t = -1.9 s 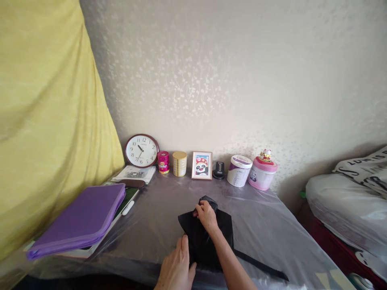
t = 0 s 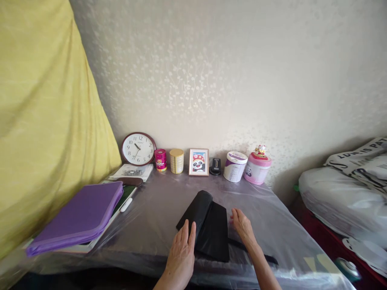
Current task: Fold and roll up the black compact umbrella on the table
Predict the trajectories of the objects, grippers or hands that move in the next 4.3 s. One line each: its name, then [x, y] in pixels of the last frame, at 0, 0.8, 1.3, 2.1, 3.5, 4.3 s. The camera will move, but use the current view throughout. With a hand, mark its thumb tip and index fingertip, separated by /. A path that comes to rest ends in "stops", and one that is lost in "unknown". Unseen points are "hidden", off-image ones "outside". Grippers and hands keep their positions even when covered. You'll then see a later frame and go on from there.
left hand: [180, 252]/[195, 223] [179, 250]/[191, 224] [181, 250]/[191, 232] [190, 250]/[196, 223] [181, 252]/[190, 222] [181, 252]/[189, 221]
right hand: [232, 212]/[230, 214] [219, 212]/[220, 219] [198, 201]/[199, 198] [191, 206]/[188, 208] [216, 194]/[215, 191] [220, 217]/[221, 216]

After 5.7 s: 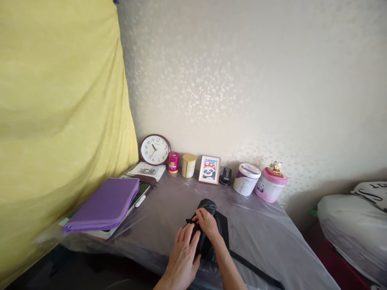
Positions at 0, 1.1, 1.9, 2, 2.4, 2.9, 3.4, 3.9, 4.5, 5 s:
left hand: [191, 256]/[200, 233] [187, 261]/[196, 229] [187, 257]/[195, 227] [187, 256]/[195, 227] [187, 256]/[194, 227] [188, 258]/[194, 228] [191, 257]/[190, 226] [187, 257]/[191, 229] stops
right hand: [197, 212]/[195, 215] [199, 221]/[193, 220] unknown

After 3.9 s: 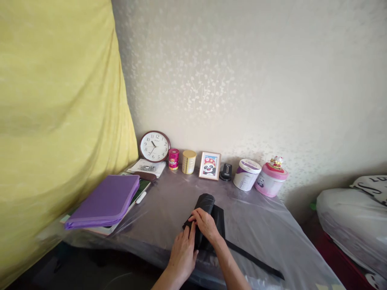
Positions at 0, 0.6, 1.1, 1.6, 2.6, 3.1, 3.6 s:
right hand: [194, 212]/[191, 216] [200, 207]/[195, 207] [219, 198]/[216, 198] [226, 220]/[223, 222] [200, 210]/[202, 204] [199, 212]/[197, 207] [199, 211]/[210, 204]

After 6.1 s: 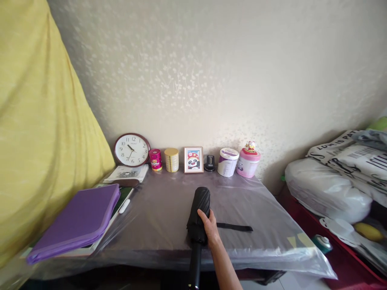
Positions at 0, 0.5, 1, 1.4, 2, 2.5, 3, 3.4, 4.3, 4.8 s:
right hand: [200, 209]/[202, 207] [207, 207]/[205, 207] [203, 208]/[210, 198] [205, 207]/[206, 202] [201, 208]/[204, 204] [199, 209]/[203, 206] [197, 211]/[202, 206] [199, 210]/[200, 208] [197, 207]/[206, 201] [194, 210]/[193, 210]

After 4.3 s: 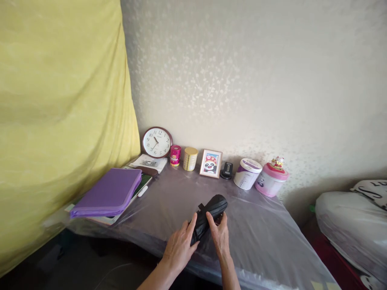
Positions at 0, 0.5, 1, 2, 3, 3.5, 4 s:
black compact umbrella: [206, 219] [203, 221] [203, 221] [200, 227] [202, 225] [199, 223] [195, 217]
left hand: [192, 242]/[197, 214] [194, 236]/[196, 215] [194, 239]/[200, 218] [179, 255]/[192, 226] [174, 254]/[190, 224] [178, 240]/[181, 220] [165, 233]/[180, 208]
right hand: [209, 212]/[218, 209] [206, 214]/[204, 215] [209, 219]/[208, 219] [208, 209]/[204, 208] [215, 221]/[210, 218] [240, 234]/[237, 229] [238, 236]/[233, 231]

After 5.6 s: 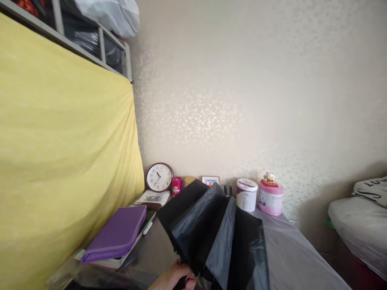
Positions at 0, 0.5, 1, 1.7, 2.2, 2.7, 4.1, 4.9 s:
black compact umbrella: hidden [211, 245] [215, 254] [218, 259] [223, 262] [221, 261] [221, 263] [219, 259]

